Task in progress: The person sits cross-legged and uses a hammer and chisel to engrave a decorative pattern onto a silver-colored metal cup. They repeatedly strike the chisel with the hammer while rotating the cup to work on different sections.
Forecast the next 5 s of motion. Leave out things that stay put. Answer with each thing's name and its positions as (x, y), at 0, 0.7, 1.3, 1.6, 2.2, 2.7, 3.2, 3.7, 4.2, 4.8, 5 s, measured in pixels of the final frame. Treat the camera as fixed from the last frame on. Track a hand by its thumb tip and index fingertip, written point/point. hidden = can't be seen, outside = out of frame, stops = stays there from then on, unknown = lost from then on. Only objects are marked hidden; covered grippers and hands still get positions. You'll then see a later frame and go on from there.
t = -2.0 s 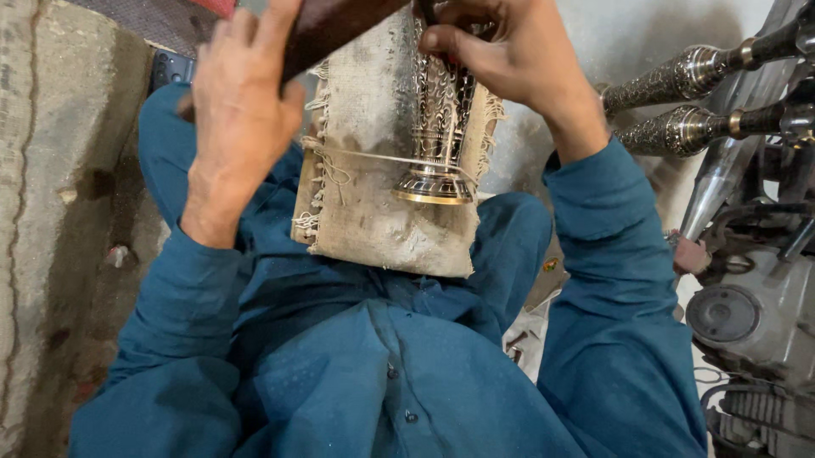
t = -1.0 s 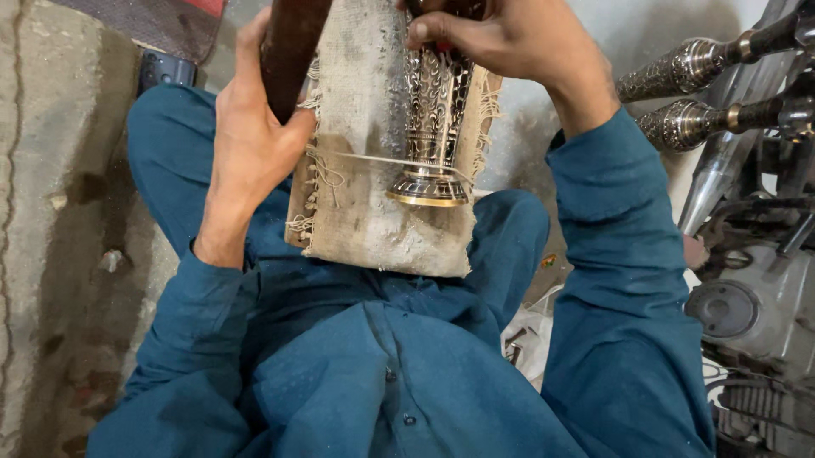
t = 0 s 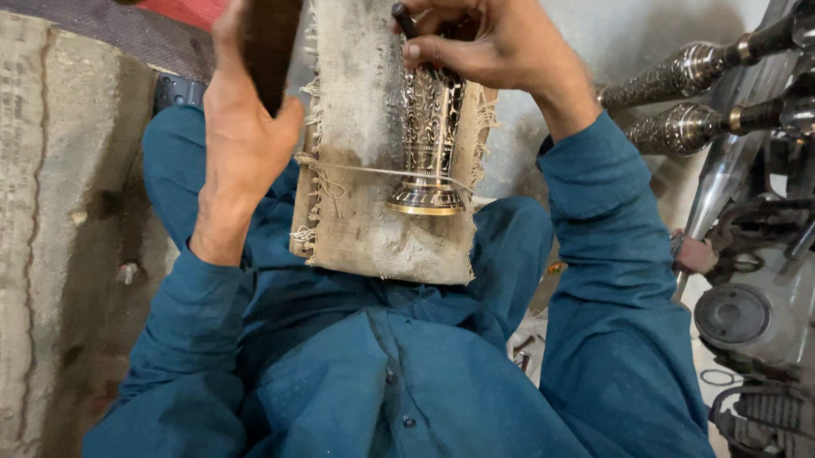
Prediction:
dark wooden mallet stick: (271, 41) (293, 37) (301, 40) (316, 43) (310, 49) (264, 56) (259, 43) (273, 34) (314, 37) (288, 22) (282, 20)
left hand: (289, 100)/(260, 14) (285, 99)/(279, 14) (289, 90)/(271, 21) (299, 96)/(285, 15) (289, 97)/(264, 14) (303, 98)/(258, 39) (290, 89)/(250, 3) (289, 83)/outside (288, 85)/(280, 3) (288, 72)/outside (290, 71)/outside
right hand: (415, 50)/(409, 17) (414, 57)/(414, 36) (417, 52)/(404, 18) (423, 41)/(409, 12) (411, 51)/(405, 23) (427, 33)/(429, 31) (418, 38)/(420, 28) (419, 44)/(424, 34) (422, 45)/(420, 31) (425, 42)/(416, 9) (426, 42)/(419, 15)

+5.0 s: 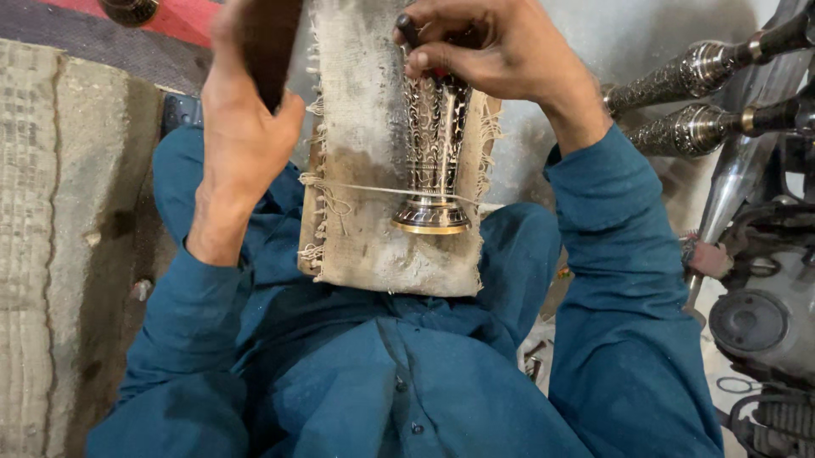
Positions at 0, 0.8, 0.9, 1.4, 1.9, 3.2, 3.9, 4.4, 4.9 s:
dark wooden mallet stick: (273, 45) (304, 38) (286, 33) (302, 43) (209, 65) (319, 39) (318, 40) (331, 37) (294, 21)
small metal chisel with red band: (413, 36) (418, 23) (422, 21) (398, 33) (459, 33) (433, 49) (436, 47) stops
left hand: (284, 93)/(263, 9) (296, 90)/(273, 4) (303, 81)/outside (288, 92)/(259, 13) (293, 123)/(230, 54) (293, 98)/(307, 9) (278, 89)/(289, 21) (281, 74)/outside (287, 77)/outside
right hand: (419, 58)/(410, 31) (418, 44)/(410, 17) (422, 38)/(413, 5) (402, 56)/(392, 16) (455, 46)/(449, 18) (434, 79)/(433, 55) (442, 73)/(440, 59) (449, 68)/(445, 51) (445, 69)/(445, 51)

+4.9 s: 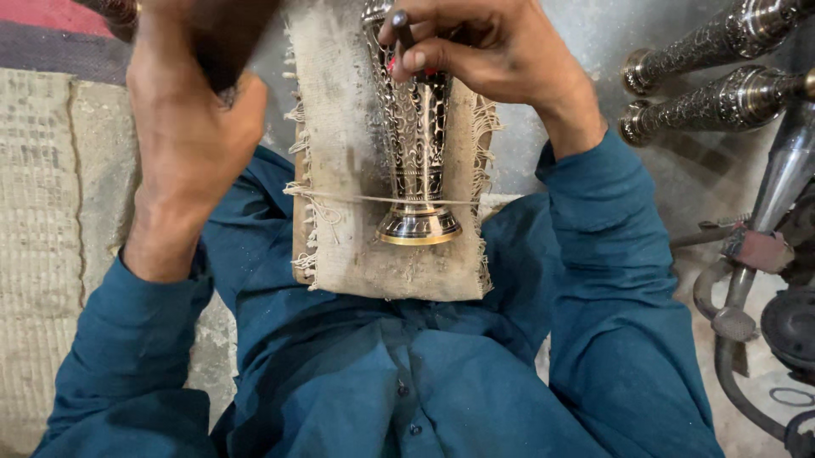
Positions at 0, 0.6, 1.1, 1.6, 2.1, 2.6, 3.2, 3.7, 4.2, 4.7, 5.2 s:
dark wooden mallet stick: (232, 32) (226, 42) (261, 63) (261, 106) (269, 158) (280, 170) (280, 170) (198, 189) (204, 150) (261, 23) outside
small metal chisel with red band: (405, 36) (397, 24) (384, 45) (517, 50) (553, 57) (525, 164) (531, 124) (483, 66) (441, 46) (428, 43) (416, 40)
engraved silver metal cup: (413, 117) (413, 117) (413, 117) (413, 117) (413, 117) (413, 117) (410, 92) (402, 106) stops
left hand: (245, 89)/outside (258, 81)/outside (234, 102)/(204, 22) (280, 150)/(262, 88) (290, 140)/(271, 53) (324, 157)/(324, 108) (461, 256)/(471, 250) (259, 166)/(239, 131) (222, 184)/(201, 140) (220, 77)/outside outside
right hand: (414, 61)/(413, 40) (405, 46)/(395, 31) (398, 69)/(380, 32) (531, 11)/(507, 6) (528, 26)/(547, 30) (526, 142)/(527, 131) (530, 107)/(544, 93) (468, 70)/(482, 42) (426, 50)/(445, 17) (415, 48)/(434, 17) (415, 51)/(428, 23)

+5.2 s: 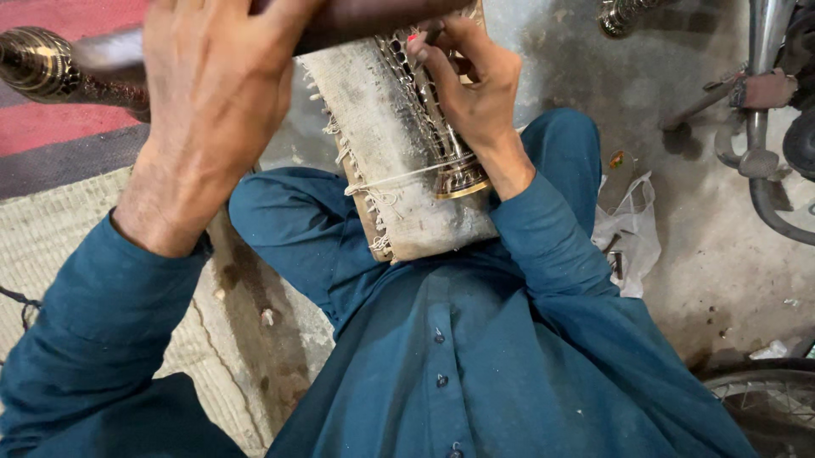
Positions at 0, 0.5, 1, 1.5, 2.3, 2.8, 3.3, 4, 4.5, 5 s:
dark wooden mallet stick: (299, 25) (289, 41) (305, 25) (319, 20) (316, 15) (311, 11) (283, 28) (298, 12) (292, 26) (304, 9)
small metal chisel with red band: (420, 34) (424, 36) (437, 29) (427, 34) (438, 29) (435, 29) (446, 27) (438, 20) stops
left hand: (264, 50)/(299, 2) (251, 44)/(288, 7) (266, 61)/(280, 5) (248, 42)/(281, 14) (276, 42)/(294, 8) (264, 32)/(282, 8) (276, 56)/outside (229, 21)/(265, 6) (281, 63)/(272, 10) (269, 29)/(281, 4)
right hand: (421, 44)/(426, 18) (426, 41)/(432, 10) (425, 32)/(436, 2) (424, 34)/outside (426, 33)/outside (426, 37)/outside (438, 13)/outside (431, 28)/(437, 0) (431, 21)/outside (431, 20)/outside

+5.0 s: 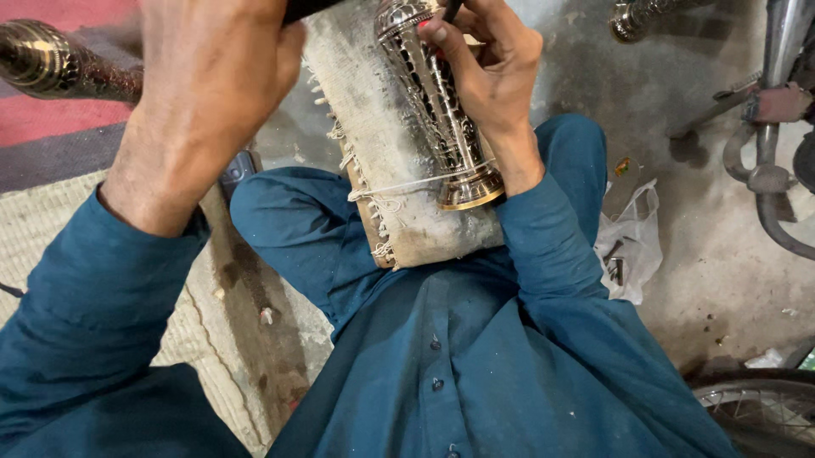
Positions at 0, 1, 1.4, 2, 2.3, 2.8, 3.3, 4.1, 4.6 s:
dark wooden mallet stick: (302, 8) (314, 4) (316, 3) (290, 8) (284, 58) (321, 41) (340, 7) (321, 16) (313, 9)
small metal chisel with red band: (443, 18) (438, 20) (438, 20) (446, 13) (472, 23) (448, 33) (438, 34) (443, 34) (448, 31)
left hand: (265, 29)/(278, 3) (247, 23)/outside (247, 20)/outside (244, 28)/outside (295, 106)/(266, 37) (293, 93)/(286, 8) (255, 18)/outside (265, 49)/(283, 9) (268, 36)/(286, 2)
right hand: (436, 21)/outside (431, 22)/outside (431, 22)/outside (446, 6)/outside (465, 26)/outside (438, 39)/(445, 6) stops

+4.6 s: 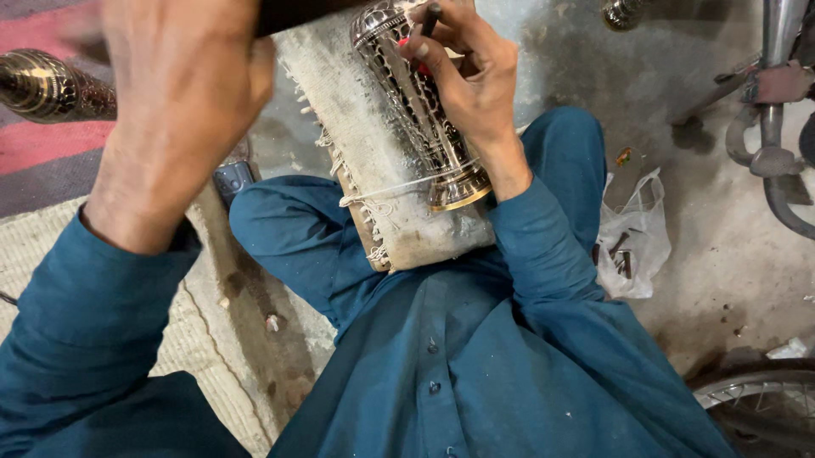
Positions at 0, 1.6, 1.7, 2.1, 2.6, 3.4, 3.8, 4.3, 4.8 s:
dark wooden mallet stick: (283, 13) hidden outside (280, 63) (295, 79) (287, 52) (269, 52) (324, 145) (333, 155)
small metal chisel with red band: (425, 28) (424, 25) (415, 30) (443, 26) (397, 40) (412, 41) (423, 33) (593, 122) hidden
right hand: (414, 39)/(419, 2) (413, 34)/outside (411, 32)/outside (435, 27)/outside (395, 49)/(392, 24) (405, 39)/(416, 25) (435, 10)/outside (601, 94)/(599, 89) (561, 265)/(559, 271)

